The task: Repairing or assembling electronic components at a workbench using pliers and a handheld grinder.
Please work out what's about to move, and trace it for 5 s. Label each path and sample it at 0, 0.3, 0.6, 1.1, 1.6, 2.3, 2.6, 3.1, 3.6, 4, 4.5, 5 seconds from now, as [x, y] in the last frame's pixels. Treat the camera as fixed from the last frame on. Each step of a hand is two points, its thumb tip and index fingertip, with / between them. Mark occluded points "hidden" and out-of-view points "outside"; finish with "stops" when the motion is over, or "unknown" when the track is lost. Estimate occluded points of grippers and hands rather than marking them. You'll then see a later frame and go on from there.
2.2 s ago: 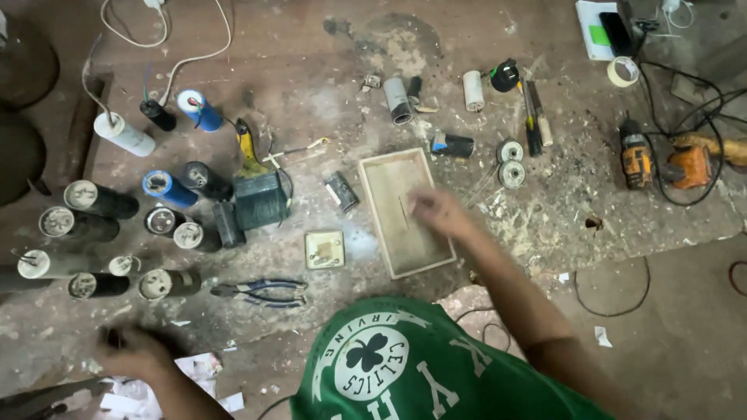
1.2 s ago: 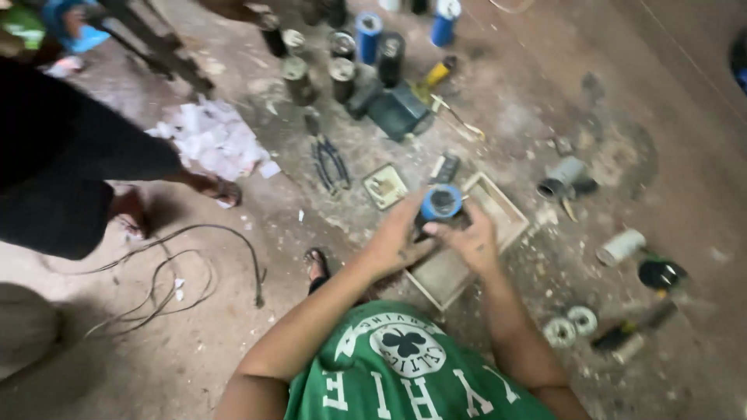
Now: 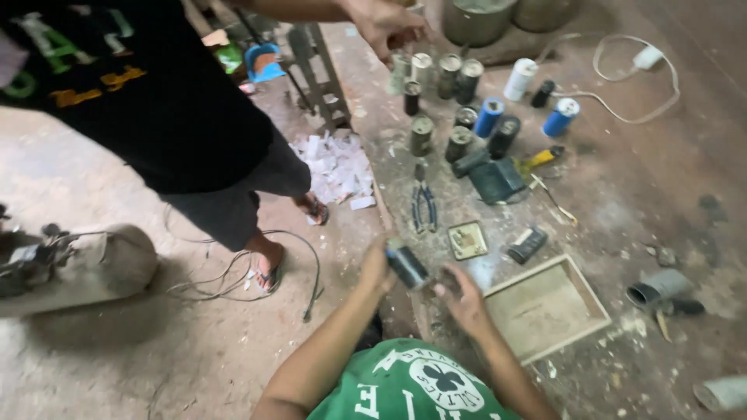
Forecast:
black capacitor with blue tape: [407, 265] [444, 277] [447, 291] [454, 288] [378, 268] [387, 250] [410, 251] [446, 262] [425, 258] [424, 253] [409, 243] [426, 226]
gray tube with dark end: [657, 288] [657, 288] [657, 288] [657, 288] [657, 288] [657, 288] [660, 285] [637, 296] [685, 297] [610, 259] outside [675, 248]
left hand: [392, 234]/[396, 239] [424, 250]/[431, 250] [427, 255]/[428, 263] [437, 298]/[453, 268] [377, 280]/[386, 257] [392, 264]/[390, 242] [412, 268]/[414, 244] [441, 274]/[454, 251] [432, 276]/[430, 247] [433, 268]/[427, 241] [420, 260]/[409, 234] [440, 243]/[428, 216]
right hand: [437, 282]/[445, 262] [450, 288]/[445, 278] [452, 299]/[445, 293] [438, 293]/[457, 276] [500, 214]/[512, 213] [586, 268]/[613, 259] [625, 286]/[661, 305] [611, 299]/[657, 290] [697, 322]/outside [594, 264]/[627, 252] [626, 269]/[660, 257] [710, 253]/[697, 248]

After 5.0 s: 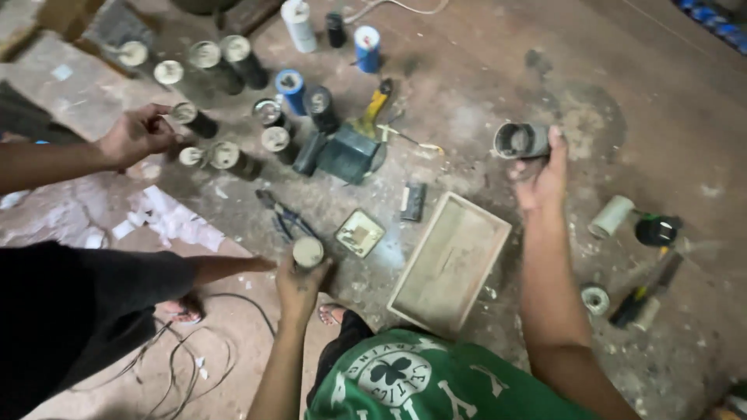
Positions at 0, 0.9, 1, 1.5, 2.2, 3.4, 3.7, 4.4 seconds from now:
black capacitor with blue tape: [308, 255] [322, 200] stops
gray tube with dark end: [522, 141] [399, 241] [358, 262] [365, 299] [383, 322] [333, 275] [345, 281] [341, 271]
left hand: [333, 260]/[305, 240] [398, 274]/[363, 229] [397, 271]/[372, 242] [376, 305]/[361, 274] [372, 337]/[372, 295] [344, 301]/[325, 265] [351, 306]/[339, 262] [340, 301]/[337, 266]
right hand: [548, 130]/[537, 128] [419, 216]/[399, 234] [386, 238]/[371, 247] [381, 298]/[374, 255] [389, 327]/[368, 292] [344, 283]/[362, 257] [366, 279]/[379, 245] [349, 258]/[360, 246]

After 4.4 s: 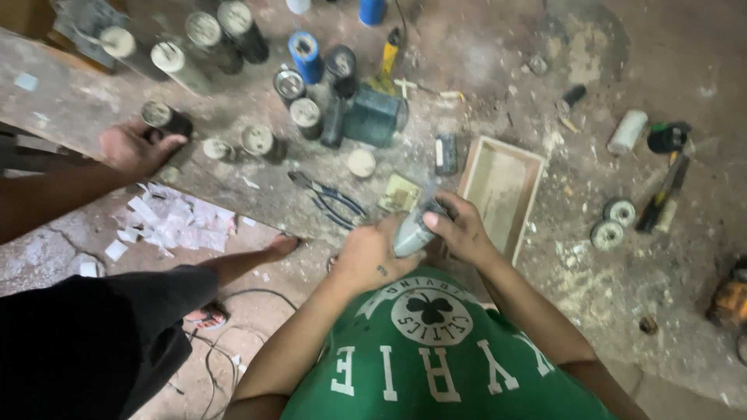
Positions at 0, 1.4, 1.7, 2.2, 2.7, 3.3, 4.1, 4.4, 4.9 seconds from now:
gray tube with dark end: [417, 229] [260, 93] [260, 93] [260, 93] [260, 93] hidden hidden hidden hidden
small dark gray capacitor: [446, 154] [445, 159] [446, 196] [355, 274] [331, 343] outside outside outside outside
paintbrush with yellow handle: [379, 96] [379, 96] [379, 96] [380, 103] [411, 74] outside outside outside outside
left hand: [422, 257]/[406, 226] [255, 121]/[240, 100] [433, 218]/[438, 176] [373, 282]/[353, 265] [343, 344]/[313, 341] outside outside outside outside
right hand: [422, 214]/[421, 202] [430, 170]/[449, 131] [433, 213]/[451, 174] [384, 124]/[407, 87] [405, 73]/[403, 64] [406, 417]/[386, 419] outside outside outside

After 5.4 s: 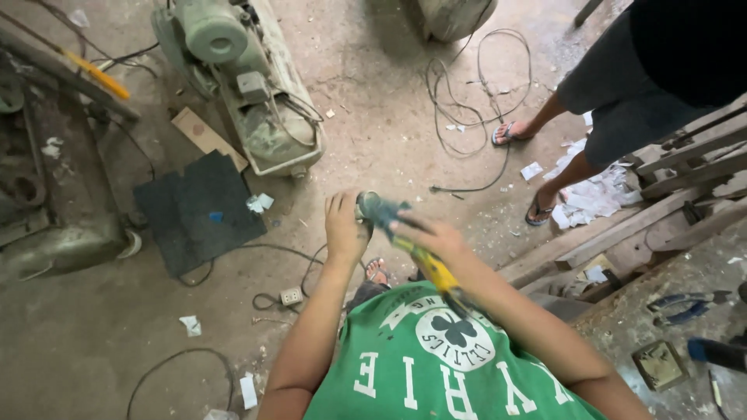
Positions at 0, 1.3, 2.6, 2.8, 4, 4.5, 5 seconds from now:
small dark gray capacitor: [366, 205] [363, 210] [383, 198] [392, 198] [454, 194] [459, 186] [453, 185]
paintbrush with yellow handle: [418, 250] [419, 248] [491, 219] [514, 230] [526, 232] [540, 226] [530, 207]
left hand: [367, 215]/[361, 195] [373, 217]/[358, 195] [385, 211]/[379, 185] [408, 209]/[400, 184] [458, 202]/[465, 189] [454, 190]/[464, 177] [448, 196]/[458, 178]
right hand: [405, 230]/[401, 215] [413, 235]/[400, 213] [459, 224]/[467, 198] [463, 235]/[469, 211] [500, 228]/[508, 195] [497, 224]/[507, 195] [484, 227]/[505, 184]

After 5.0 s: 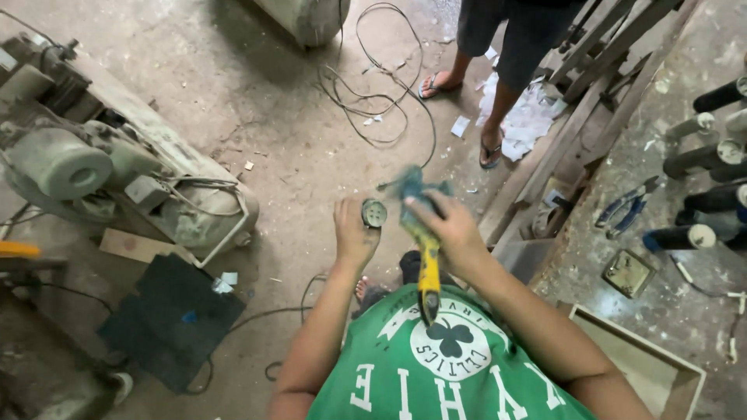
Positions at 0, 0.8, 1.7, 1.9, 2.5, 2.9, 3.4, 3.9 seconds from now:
small dark gray capacitor: [372, 213] [374, 220] [366, 222] [356, 222] [328, 248] [303, 273] [283, 286] [283, 259]
paintbrush with yellow handle: [425, 239] [449, 222] [415, 254] [447, 242] [387, 280] [375, 308] [347, 298] [325, 276]
left hand: [374, 225]/[373, 207] [374, 227]/[378, 203] [364, 227]/[366, 201] [364, 232]/[351, 210] [342, 252]/[320, 238] [314, 270]/[290, 261] [298, 280]/[270, 275] [297, 258]/[273, 247]
right hand: [408, 256]/[407, 207] [418, 240]/[420, 226] [414, 260]/[400, 235] [422, 244]/[425, 224] [377, 296]/[368, 255] [359, 332]/[342, 277] [326, 295]/[321, 268] [324, 281]/[308, 255]

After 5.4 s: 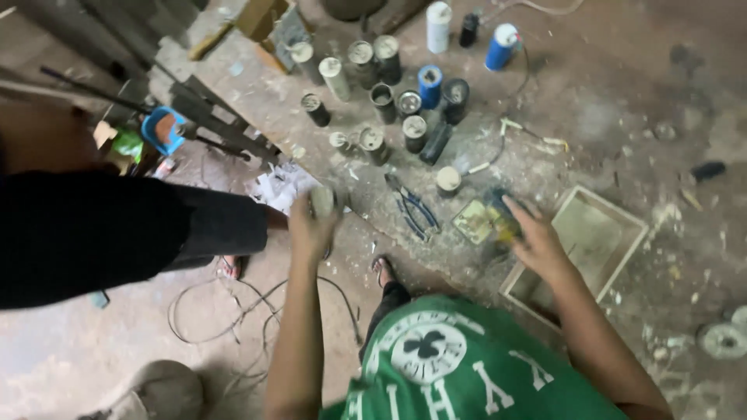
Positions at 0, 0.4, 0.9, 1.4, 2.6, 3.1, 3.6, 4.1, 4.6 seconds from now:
small dark gray capacitor: [322, 204] [348, 93] [363, 99] stops
paintbrush with yellow handle: [502, 218] [547, 265] [656, 331] outside [544, 178] [531, 225] [494, 224] [636, 158] [615, 156]
small round metal terminal cap: hidden hidden [678, 124] [678, 124] [510, 187] [446, 213] [412, 227] [372, 248] [353, 289]
left hand: [340, 211]/[317, 187] [352, 105]/[343, 93] [332, 105]/[318, 89] unknown
right hand: [507, 239]/[506, 197] [565, 241]/[558, 259] [690, 289]/[695, 286] [701, 142]/[711, 137] [500, 202]/[499, 168] [464, 240]/[468, 226] [450, 208]/[461, 226] [559, 124]/[583, 119] [431, 233]/[437, 218]

